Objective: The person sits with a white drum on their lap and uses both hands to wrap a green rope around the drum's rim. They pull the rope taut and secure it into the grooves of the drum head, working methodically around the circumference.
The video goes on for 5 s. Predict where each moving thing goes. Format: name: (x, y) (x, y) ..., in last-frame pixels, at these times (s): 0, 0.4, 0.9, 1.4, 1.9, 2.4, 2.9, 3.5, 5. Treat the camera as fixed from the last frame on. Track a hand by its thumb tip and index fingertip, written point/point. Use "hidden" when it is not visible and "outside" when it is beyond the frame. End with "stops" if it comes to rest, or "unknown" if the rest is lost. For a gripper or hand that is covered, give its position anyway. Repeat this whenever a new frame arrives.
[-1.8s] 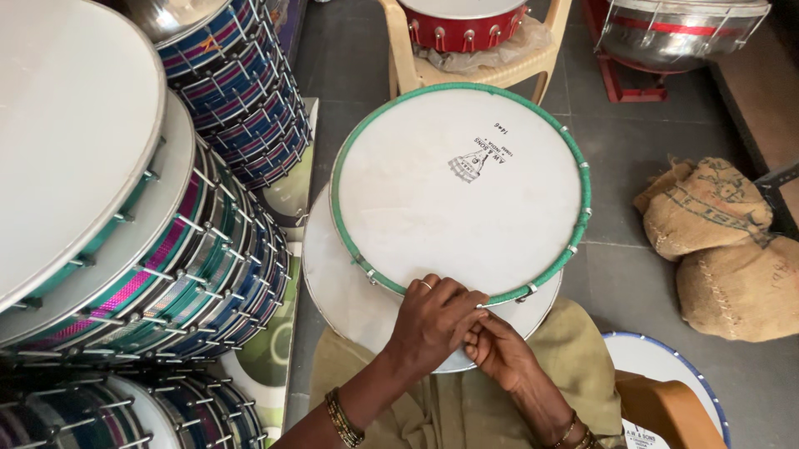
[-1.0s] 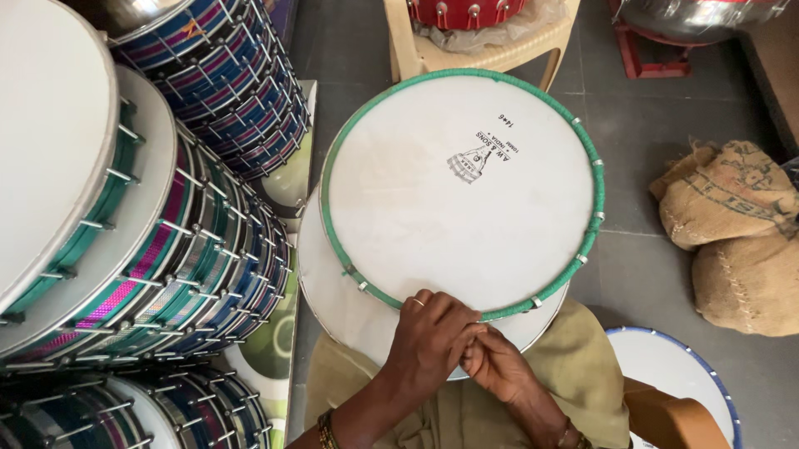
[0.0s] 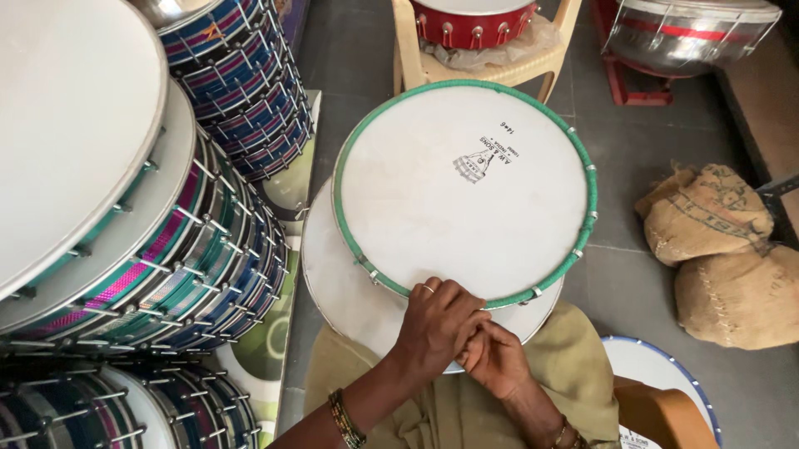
right hand: (487, 318)/(476, 322) (487, 312)/(475, 319) (487, 309)/(482, 330) (490, 317)/(482, 324) (486, 310)/(481, 327) (489, 317)/(481, 332) (486, 314)/(480, 327) (487, 308)/(483, 333) (490, 313)/(490, 337)

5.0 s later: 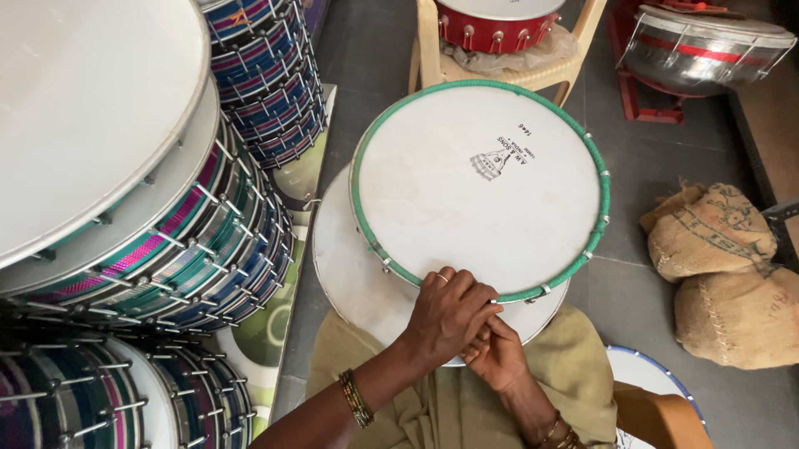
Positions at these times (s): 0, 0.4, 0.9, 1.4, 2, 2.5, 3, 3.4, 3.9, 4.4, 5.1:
left hand: (496, 309)/(489, 299) (495, 312)/(487, 302) (427, 263)/(422, 262) (450, 295)/(443, 289) (449, 300)/(449, 289) (476, 323)/(454, 318) (474, 312)/(466, 299) (466, 308)/(469, 300) (467, 308)/(459, 305) (456, 299)/(465, 291) (456, 301)/(463, 288)
right hand: (492, 310)/(491, 333) (492, 308)/(492, 328) (528, 298)/(514, 310) (460, 325)/(459, 319) (457, 312)/(458, 310) (473, 314)/(469, 305) (470, 310)/(469, 308) (472, 307)/(473, 300) (474, 307)/(475, 302) (471, 310)/(474, 303) (490, 314)/(481, 308)

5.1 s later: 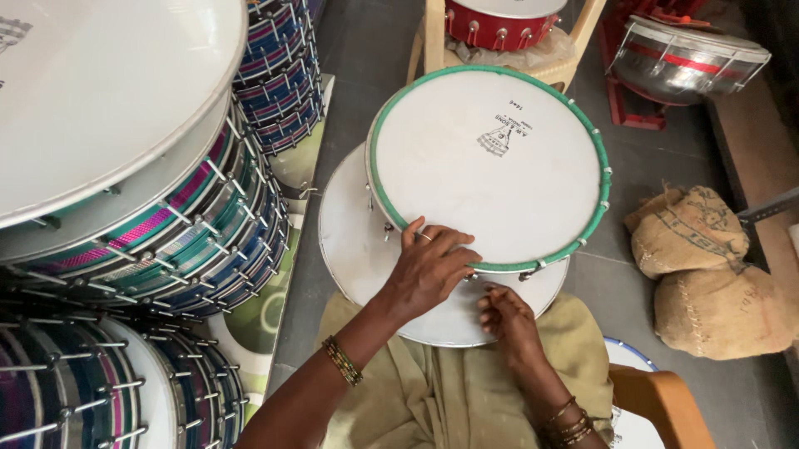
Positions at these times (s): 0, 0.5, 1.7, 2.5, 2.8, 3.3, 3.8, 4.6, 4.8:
left hand: (468, 272)/(475, 259) (453, 290)/(453, 284) (469, 288)/(463, 282) (467, 287)/(450, 276) (465, 280)/(456, 274) (453, 280)/(449, 275) (450, 284)/(445, 275) stops
right hand: (494, 294)/(485, 289) (454, 295)/(451, 296) (469, 315)/(462, 295) (469, 288)/(473, 284) (478, 289)/(478, 283) (464, 290)/(462, 283) (464, 286)/(466, 281) (471, 304)/(467, 296) (485, 308)/(475, 308)

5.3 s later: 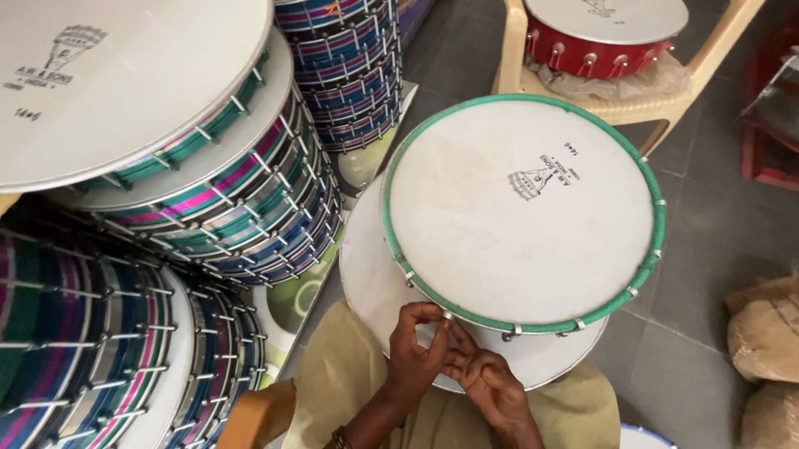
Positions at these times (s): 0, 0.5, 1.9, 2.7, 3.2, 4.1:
left hand: (443, 325)/(436, 310) (442, 320)/(440, 314) (456, 320)/(447, 307) (451, 322)/(460, 304) (462, 321)/(465, 305) (472, 322)/(474, 305)
right hand: (489, 370)/(472, 376) (482, 357)/(464, 364) (462, 323)/(459, 318) (465, 325)/(460, 321) (467, 333)/(460, 339) (481, 329)/(472, 324)

